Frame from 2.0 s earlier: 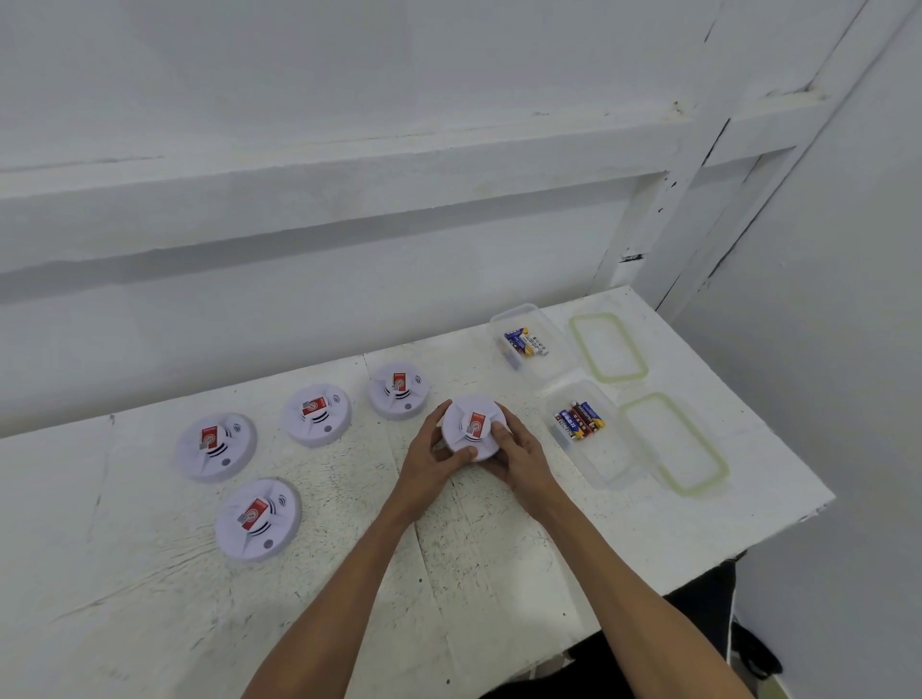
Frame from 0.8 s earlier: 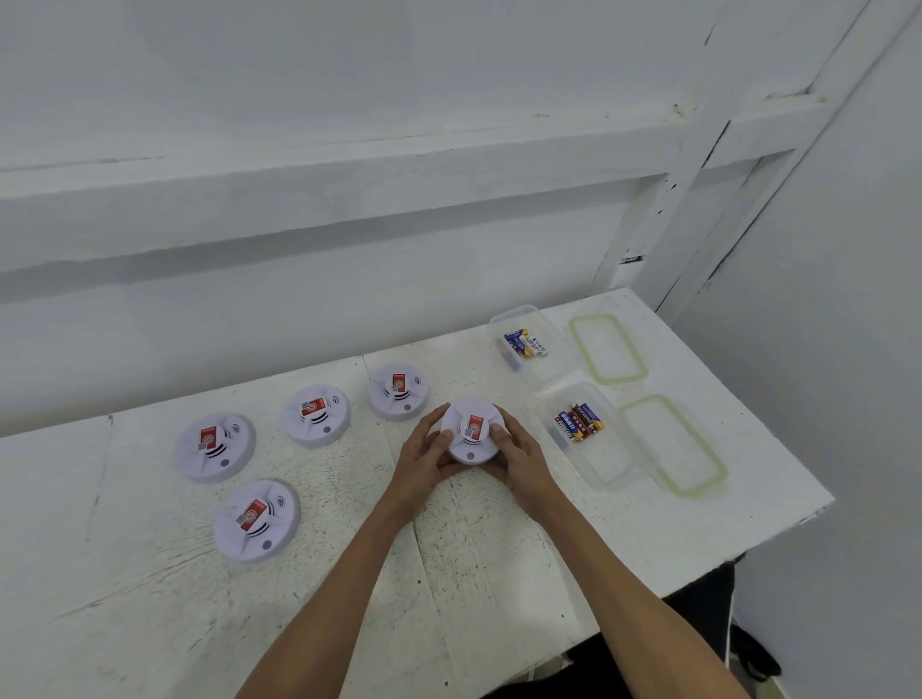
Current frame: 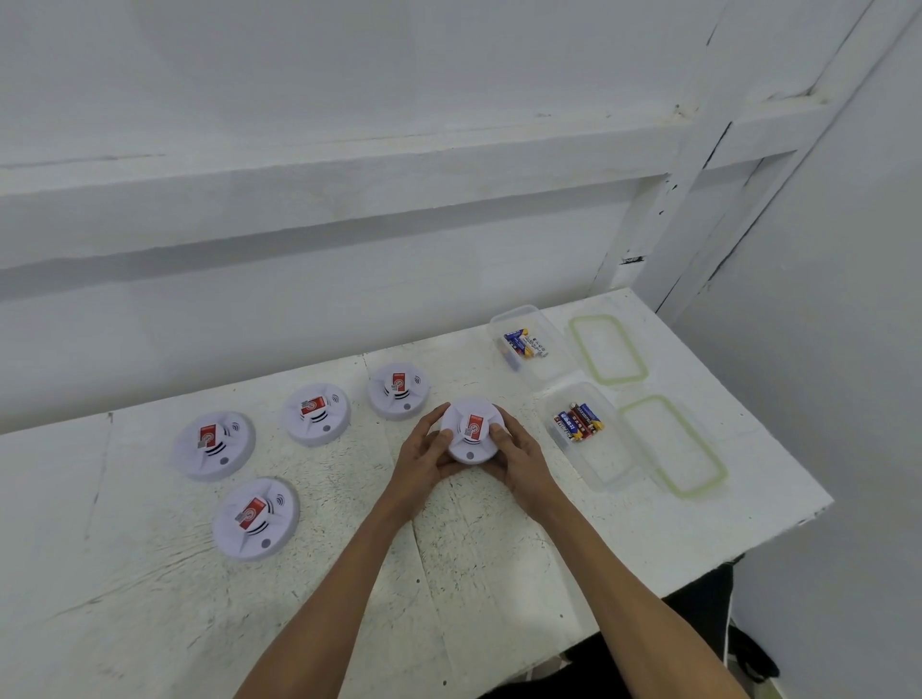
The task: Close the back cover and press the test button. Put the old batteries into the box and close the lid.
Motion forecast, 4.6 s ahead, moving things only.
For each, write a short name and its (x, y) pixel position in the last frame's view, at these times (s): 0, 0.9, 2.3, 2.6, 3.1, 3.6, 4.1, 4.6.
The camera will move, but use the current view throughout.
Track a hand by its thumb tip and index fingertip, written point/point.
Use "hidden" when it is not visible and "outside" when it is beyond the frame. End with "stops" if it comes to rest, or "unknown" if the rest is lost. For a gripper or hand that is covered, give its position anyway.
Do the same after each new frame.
round white smoke detector: (473, 429) (473, 430) (411, 444) (396, 461) (394, 462) (393, 465) stops
left hand: (449, 431)/(450, 408) (449, 432)/(450, 407) (426, 469)/(395, 431) (417, 495)/(375, 453) (413, 495)/(369, 457) (421, 496)/(369, 453) (526, 402)/(513, 377) (533, 365)/(510, 351)
right hand: (493, 425)/(486, 408) (493, 425)/(485, 408) (429, 454)/(425, 426) (414, 494)/(413, 443) (414, 494)/(415, 445) (479, 427)/(462, 415) (606, 348)/(589, 348) (609, 367)/(647, 352)

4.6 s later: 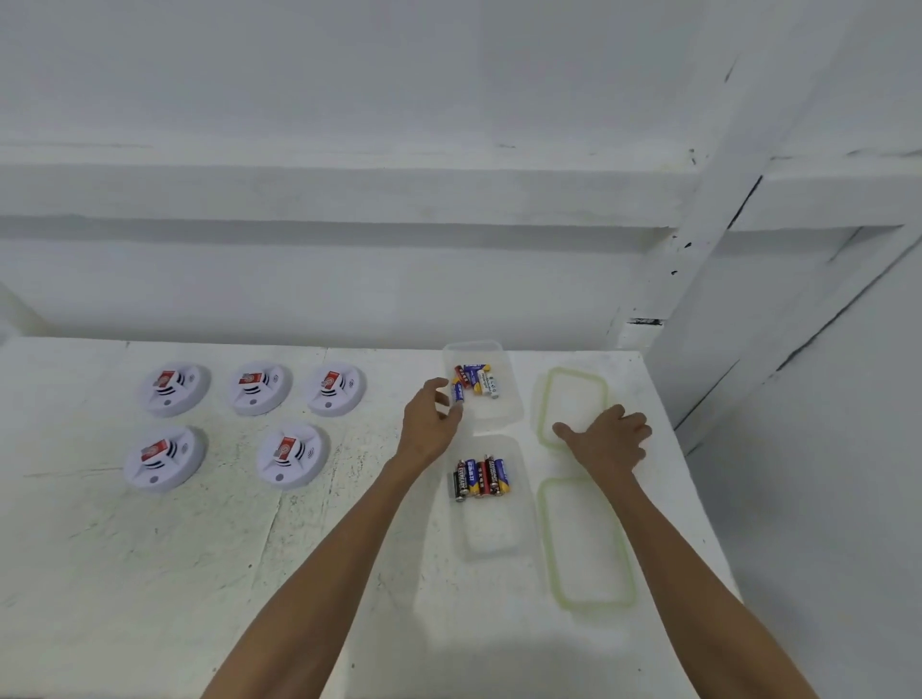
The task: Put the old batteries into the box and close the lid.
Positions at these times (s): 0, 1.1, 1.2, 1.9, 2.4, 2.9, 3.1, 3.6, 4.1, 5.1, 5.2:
small clear lid with green rim: (573, 406) (467, 378) (471, 378) (478, 370) stops
left hand: (457, 401)/(445, 380) (446, 386)/(448, 391) (448, 383)/(447, 387) (456, 368)/(437, 365) stops
right hand: (555, 430)/(611, 428) (482, 385)/(500, 364) (498, 391)/(521, 380) (503, 379)/(518, 375) (498, 378)/(512, 394) (489, 378)/(513, 378) (493, 380)/(511, 378) (489, 376)/(498, 383) (498, 373)/(504, 385) (499, 380)/(513, 387) (503, 376)/(518, 384)

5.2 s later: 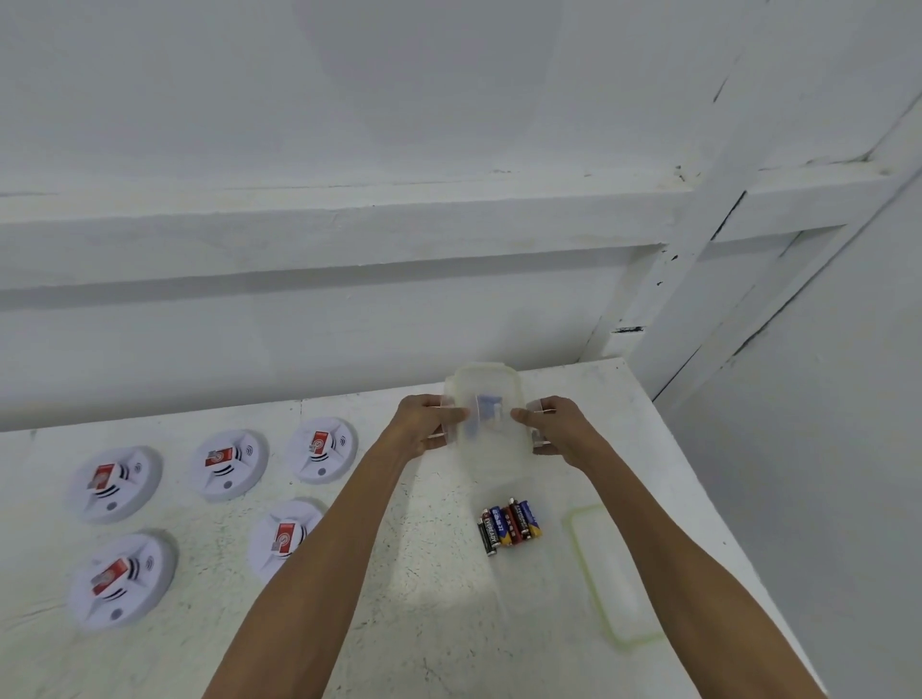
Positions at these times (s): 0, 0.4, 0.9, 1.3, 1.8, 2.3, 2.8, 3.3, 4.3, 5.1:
larger clear lid with green rim: (612, 575) (612, 575) (612, 575) (612, 575) (612, 575) (612, 575) (612, 575) (628, 568) (532, 540) (534, 545)
left hand: (468, 413)/(459, 407) (465, 401)/(461, 401) (467, 419)/(462, 412) (469, 412)/(462, 409) (468, 407)/(455, 357) (474, 402)/(475, 372) (469, 449)/(465, 453) (484, 543)/(476, 533) (492, 529)/(474, 526) (504, 545)/(506, 479)
right hand: (513, 410)/(525, 414) (519, 400)/(527, 401) (525, 419)/(525, 411) (522, 405)/(531, 402) (525, 396)/(533, 385) (508, 456)/(531, 388) (587, 486)/(617, 450) (621, 562)/(664, 561) (549, 535)/(571, 507) (544, 644)/(562, 506)

